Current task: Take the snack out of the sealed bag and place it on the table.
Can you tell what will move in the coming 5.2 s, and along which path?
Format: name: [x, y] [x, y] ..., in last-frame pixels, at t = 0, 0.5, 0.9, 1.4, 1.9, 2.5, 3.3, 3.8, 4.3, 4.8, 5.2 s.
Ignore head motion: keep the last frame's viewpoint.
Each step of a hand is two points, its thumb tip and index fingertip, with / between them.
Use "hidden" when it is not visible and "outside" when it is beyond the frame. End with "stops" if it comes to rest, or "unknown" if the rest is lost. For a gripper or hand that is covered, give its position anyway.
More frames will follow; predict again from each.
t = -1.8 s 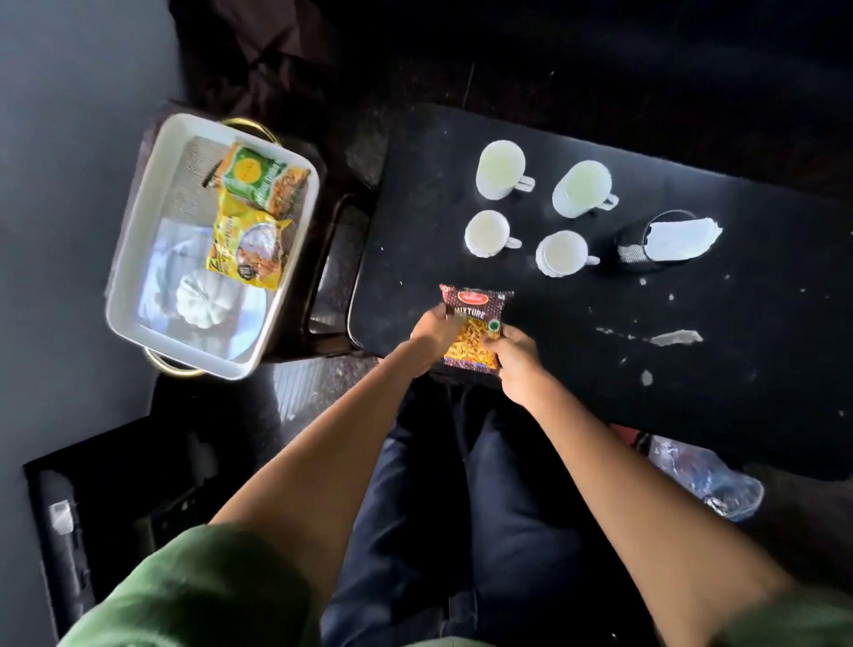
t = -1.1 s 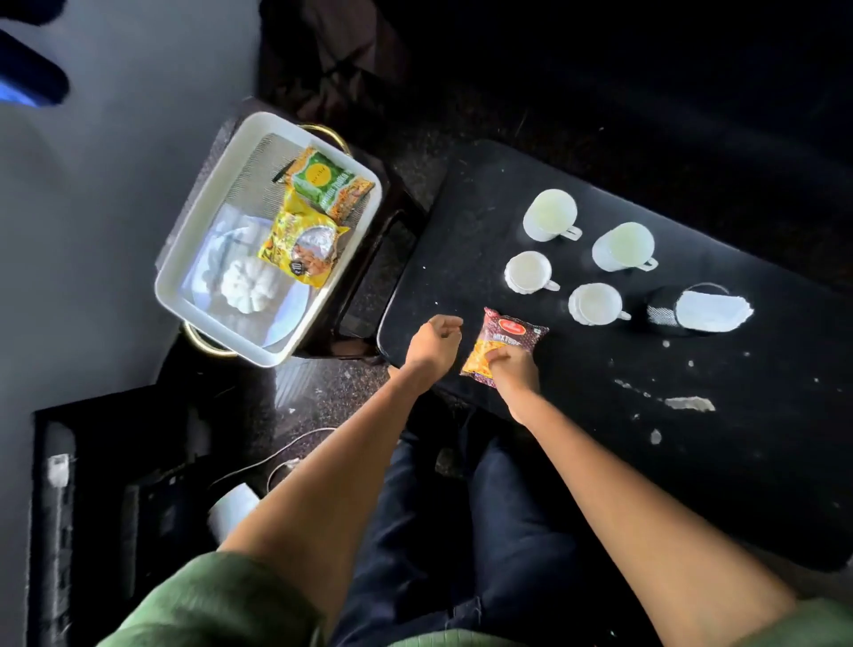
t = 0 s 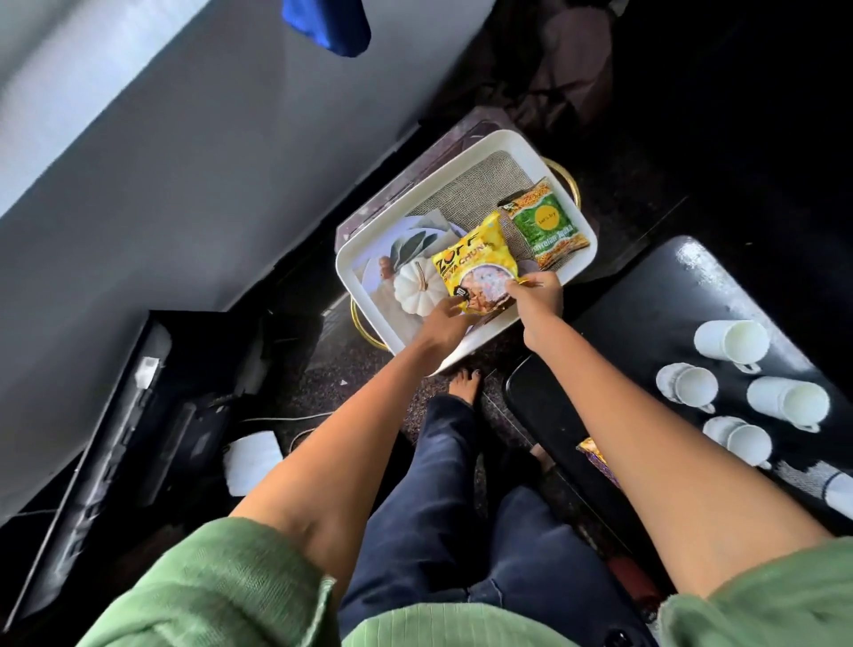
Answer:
maroon and orange Mixture snack packet: [598, 459] [598, 459] [598, 459] [598, 459] [598, 459] [598, 459] [598, 459] [598, 459] [598, 459] [624, 442] [613, 449]
yellow Zoff soya chunks packet: [477, 268] [494, 292] [608, 356] [775, 430] [822, 449] [808, 470] [762, 524] [676, 526] [676, 513] [665, 515] [665, 515]
left hand: [477, 312]/[461, 297] [484, 277]/[504, 290] [632, 360]/[624, 353] [768, 468]/[753, 466] [825, 531]/[816, 504] outside/[842, 486] [817, 524]/[780, 507] [731, 534]/[689, 500] [706, 537]/[685, 501] [655, 477]/[654, 463] [502, 341]/[503, 331]
right hand: [507, 283]/[519, 278] [536, 308]/[542, 299] [689, 362]/[669, 355] outside outside outside [822, 572]/[810, 554] [724, 552]/[721, 547] [723, 562]/[715, 542] [667, 496]/[659, 484] [588, 323]/[581, 314]

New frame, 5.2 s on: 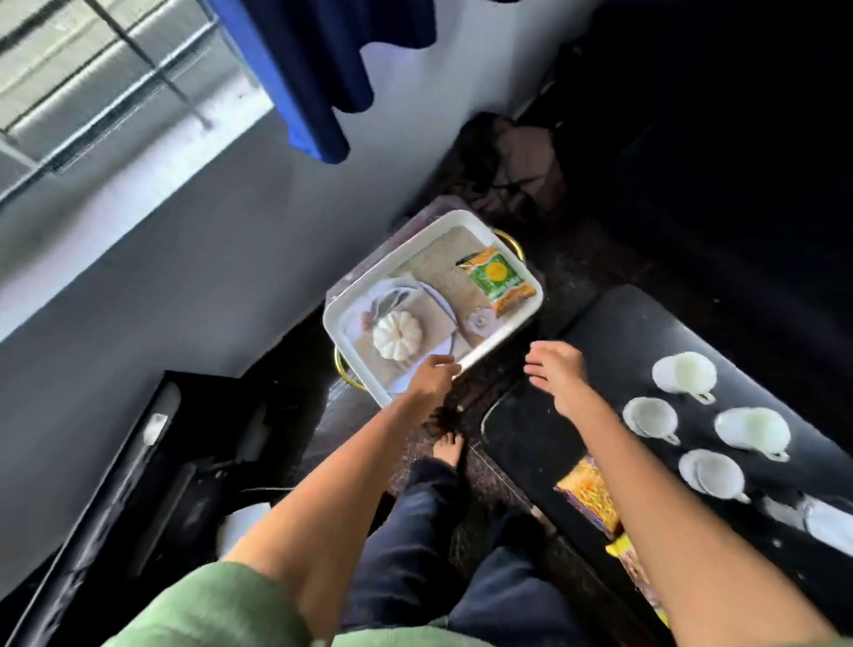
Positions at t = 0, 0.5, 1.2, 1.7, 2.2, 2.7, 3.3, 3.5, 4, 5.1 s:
maroon and orange Mixture snack packet: [592, 492] [592, 492] [592, 492] [592, 492] [592, 492] [592, 492] [592, 492] [592, 492] [592, 492] [594, 474]
green snack packet with yellow circle: [496, 277] [491, 276] [471, 321] [532, 416] [628, 481] [699, 499] [757, 570] [778, 617] [772, 641] [769, 636]
left hand: [457, 370]/[459, 363] [405, 342]/[407, 340] [447, 338]/[430, 334] [549, 407]/[541, 405] [653, 447]/[657, 466] [713, 521]/[692, 513] [741, 604]/[720, 561] outside/[744, 614] outside/[738, 604] [574, 495]/[608, 462]
right hand: [531, 352]/[527, 346] [480, 305]/[517, 273] [461, 342]/[479, 335] [572, 391]/[570, 386] [684, 468]/[677, 458] [732, 523]/[735, 509] [753, 609]/[765, 594] outside/[787, 643] outside [591, 515]/[618, 483]

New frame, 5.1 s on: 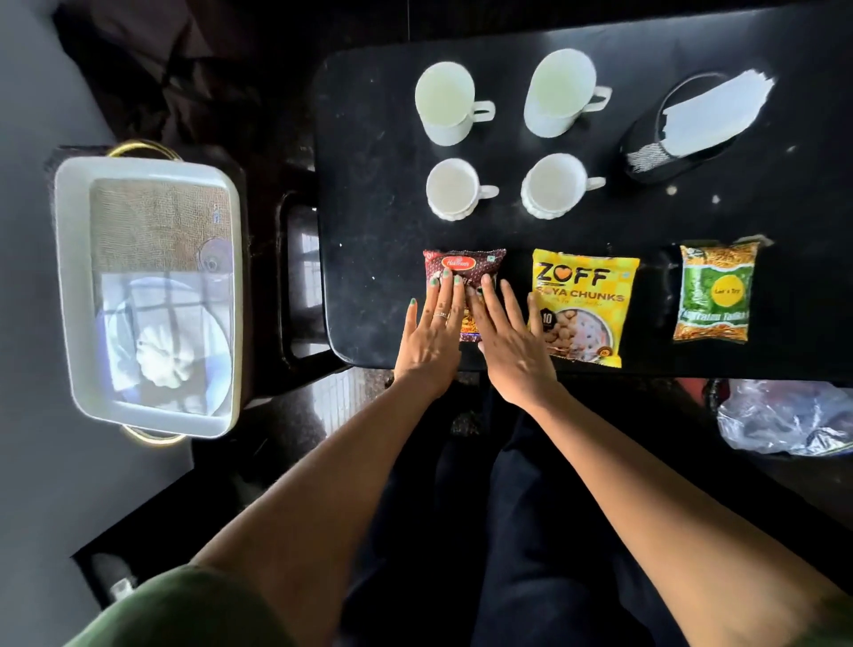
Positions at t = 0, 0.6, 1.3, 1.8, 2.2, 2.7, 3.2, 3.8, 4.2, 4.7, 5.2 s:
maroon and orange Mixture snack packet: [462, 293] [428, 290] [420, 290] stops
yellow Zoff soya chunks packet: [582, 307] [582, 307] [565, 298] [514, 295] stops
green snack packet with yellow circle: [717, 291] [717, 291] [717, 291] [717, 291] [717, 291] [718, 282] [619, 279] [613, 285] [621, 285] [630, 281] [630, 281]
left hand: [452, 336]/[453, 276] [428, 339]/[427, 269] [534, 340]/[560, 285] [493, 345]/[511, 286] [553, 338]/[587, 288] [670, 323]/[693, 278] [571, 329]/[597, 276] [517, 335]/[506, 275] [516, 314]/[514, 258] [486, 247]/[466, 181] [488, 248]/[469, 181]
right hand: [484, 337]/[479, 286] [462, 341]/[454, 278] [561, 339]/[588, 287] [514, 333]/[534, 281] [623, 326]/[647, 274] [683, 322]/[732, 271] [599, 318]/[627, 268] [528, 329]/[545, 277] [531, 311]/[559, 266] [527, 252]/[540, 184] [531, 254]/[540, 181]

